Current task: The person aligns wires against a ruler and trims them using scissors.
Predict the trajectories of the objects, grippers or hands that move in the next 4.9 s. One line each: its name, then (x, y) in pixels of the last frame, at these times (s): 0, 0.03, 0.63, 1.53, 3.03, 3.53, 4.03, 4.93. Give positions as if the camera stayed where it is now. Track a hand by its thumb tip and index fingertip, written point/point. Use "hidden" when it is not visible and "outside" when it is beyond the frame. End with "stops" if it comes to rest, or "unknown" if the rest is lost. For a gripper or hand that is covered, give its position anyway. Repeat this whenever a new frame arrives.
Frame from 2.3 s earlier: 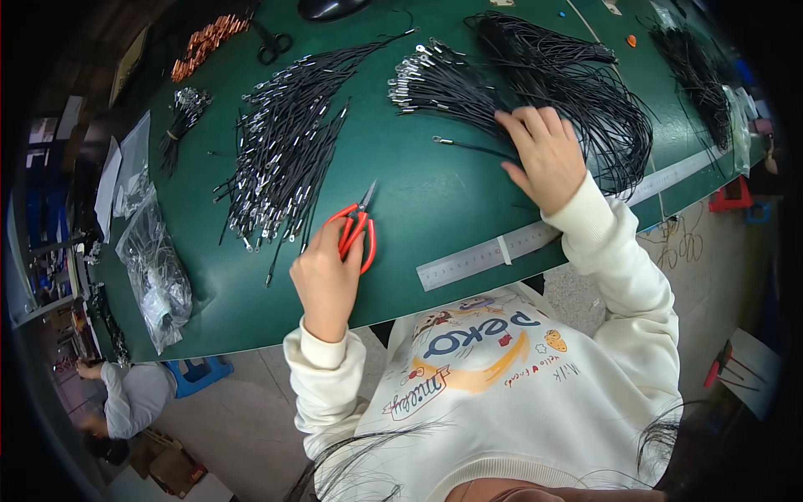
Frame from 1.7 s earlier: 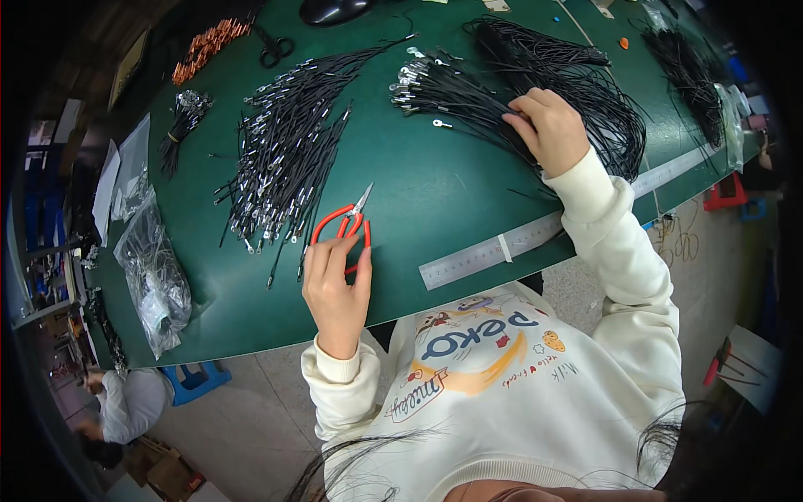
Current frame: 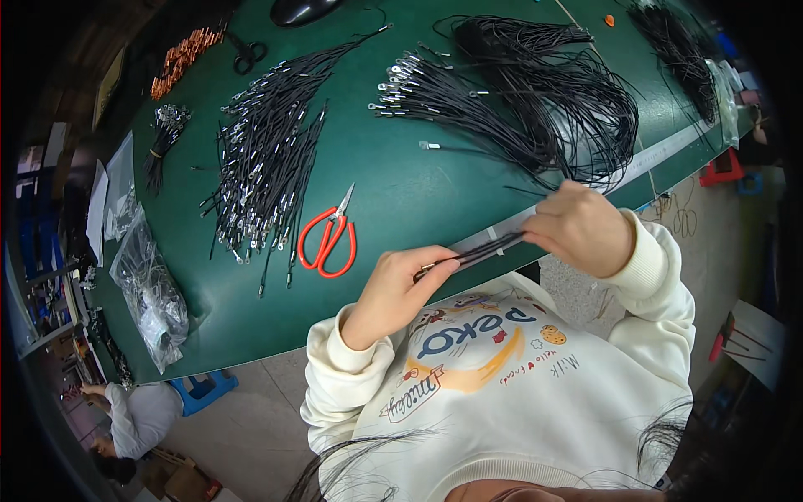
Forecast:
small bunch of black wires with ring terminals: (483, 250) (482, 252) (452, 263) (449, 276) (437, 273) stops
left hand: (451, 265)/(456, 259) (452, 267)/(457, 260) (429, 283)/(426, 264) (432, 289)/(440, 285) (406, 294)/(409, 281) (403, 297)/(410, 283) (405, 295)/(408, 286) (409, 293)/(408, 283)
right hand: (528, 242)/(531, 231) (528, 249)/(531, 237) (476, 261)/(482, 259) (473, 271)/(477, 265) (456, 268)/(471, 269) (454, 266)/(467, 265) (460, 265)/(476, 265) (474, 266)/(479, 265)

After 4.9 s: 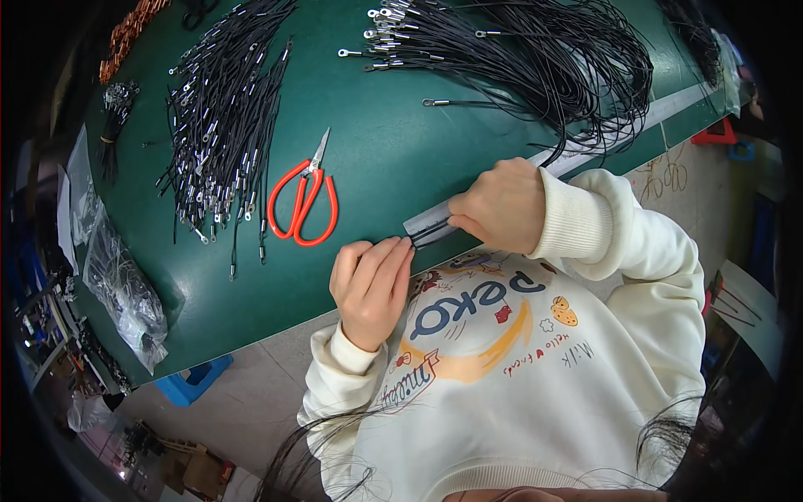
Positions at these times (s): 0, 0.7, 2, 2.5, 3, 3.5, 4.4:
small bunch of black wires with ring terminals: (434, 231) (439, 230) (445, 227) (452, 223) (469, 216) stops
left hand: (403, 254)/(403, 243) (407, 250)/(406, 238) (405, 270)/(417, 244) (403, 266)/(419, 238) (399, 263)/(418, 239) (398, 264)/(416, 238) (396, 272)/(410, 244)
right hand: (478, 219)/(483, 217) (469, 222)/(476, 217) (476, 214)/(486, 213) (482, 212)/(493, 211) (520, 198)/(535, 201) (523, 197)/(534, 199) (527, 193)/(535, 196)

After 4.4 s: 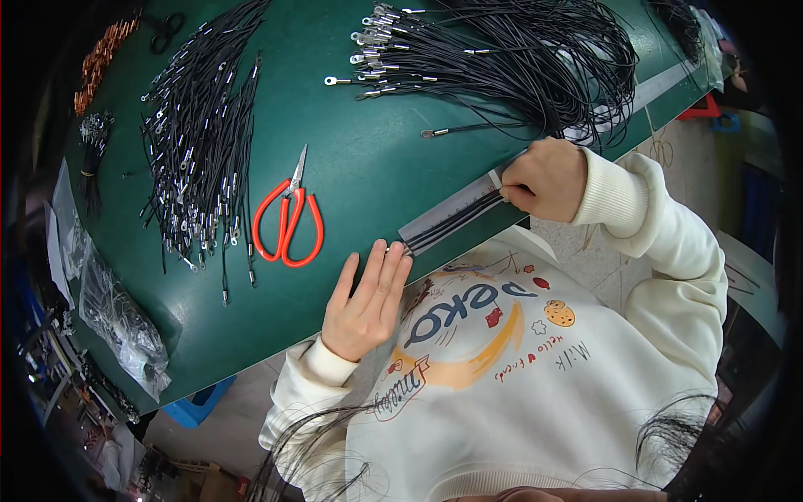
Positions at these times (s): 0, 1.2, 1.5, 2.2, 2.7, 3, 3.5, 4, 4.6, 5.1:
red-handled scissors: (291, 208) (313, 262) (437, 298) (470, 260) (469, 259) (467, 256) (454, 254) (430, 252) (340, 227) (340, 227)
small bunch of black wires with ring terminals: (457, 221) (449, 194) (422, 193) (417, 205) (412, 210) (410, 205) (390, 204) (429, 186) (466, 104) hidden
short black wire with ring terminal: hidden hidden hidden hidden hidden hidden hidden (361, 103) (361, 103) (476, 66)
left hand: (388, 283)/(400, 254) (336, 259)/(324, 243) (435, 315)/(439, 270) (462, 281)/(461, 242) (461, 281)/(460, 237) (462, 278)/(459, 247) (454, 258)/(454, 233) (451, 253)/(451, 235) (329, 216)/(311, 196) (345, 219)/(343, 211)
right hand: (514, 190)/(521, 193) (505, 188)/(517, 202) (498, 192)/(503, 210) (495, 201)/(493, 218) (494, 200)/(490, 217) (492, 197)/(487, 215) (471, 195)/(472, 211) (443, 192)/(449, 205) (480, 113)/(488, 114) (493, 105)/(496, 88)

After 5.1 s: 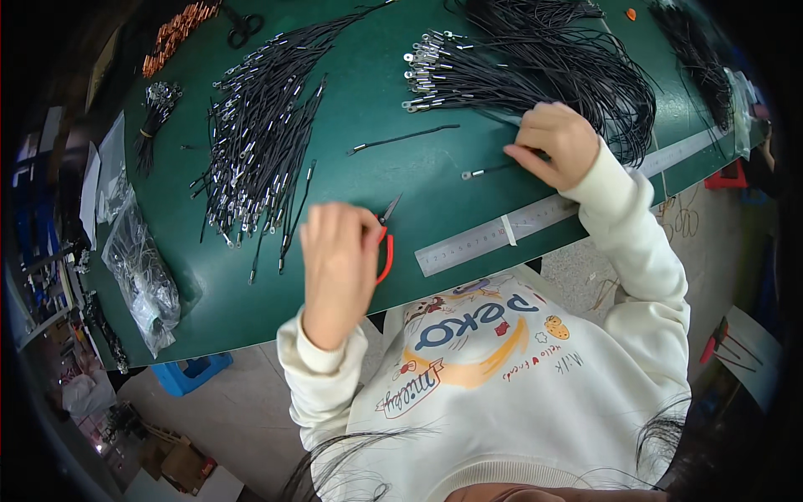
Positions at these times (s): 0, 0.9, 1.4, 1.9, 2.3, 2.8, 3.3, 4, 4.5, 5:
short black wire with ring terminal: (502, 120) (451, 256) (463, 248) (449, 253) (448, 254) hidden hidden hidden hidden hidden
small bunch of black wires with ring terminals: hidden hidden hidden hidden hidden hidden (442, 105) (454, 134) (475, 103) (461, 120)
left hand: (372, 233)/(371, 225) (413, 277)/(414, 269) (409, 275)/(410, 268) (408, 273)/(410, 267) (408, 272)/(408, 261) (292, 227)/(276, 214) (288, 191)/(277, 187) (415, 208)/(384, 144) (420, 195)/(415, 152) (425, 197)/(423, 162)
right hand: (515, 155)/(520, 140) (481, 254)/(483, 250) (434, 311)/(418, 277) (456, 297)/(456, 244) (482, 278)/(476, 226) (415, 150)/(407, 130) (462, 113)/(460, 97) (500, 137)/(488, 122) (510, 115)/(511, 100) (491, 117)/(494, 108)

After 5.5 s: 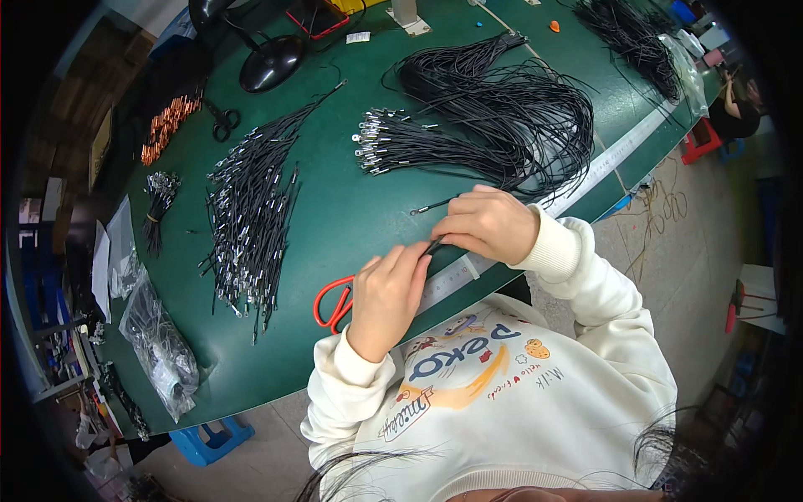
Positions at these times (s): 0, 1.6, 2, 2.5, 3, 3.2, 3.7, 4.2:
small bunch of black wires with ring terminals: (434, 246) (396, 286) (392, 286) (392, 300) (385, 304) (386, 309) (414, 305) (415, 311)
left hand: (423, 261)/(421, 247) (383, 292)/(385, 293) (379, 289)/(380, 285) (388, 304)/(387, 295) (384, 303)/(385, 299) (386, 310)/(388, 305) (395, 326)/(392, 306) (400, 327)/(395, 319)
right hand: (446, 245)/(444, 236) (411, 291)/(421, 281) (410, 289)/(415, 281) (411, 298)/(418, 288) (403, 305)/(414, 297) (406, 307)/(418, 300) (436, 300)/(438, 301) (430, 302)/(438, 297)

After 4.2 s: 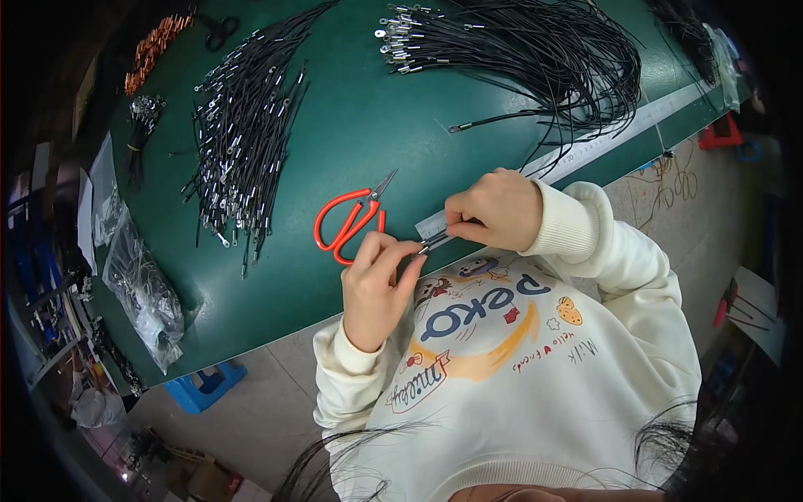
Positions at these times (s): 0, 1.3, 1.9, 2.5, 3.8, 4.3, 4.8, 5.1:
small bunch of black wires with ring terminals: (437, 240) (431, 242) (433, 241) (439, 236) (468, 221) (478, 219) stops
left hand: (417, 258)/(412, 249) (415, 256)/(416, 250) (417, 253)/(419, 244) (415, 262)/(421, 243) (405, 267)/(431, 244) (413, 271)/(430, 243) (403, 268)/(430, 242) (403, 269)/(432, 243)
right hand: (455, 231)/(464, 226) (447, 235)/(465, 228) (446, 233)/(466, 226) (450, 232)/(470, 223) (501, 208)/(519, 213) (528, 199)/(534, 210) stops

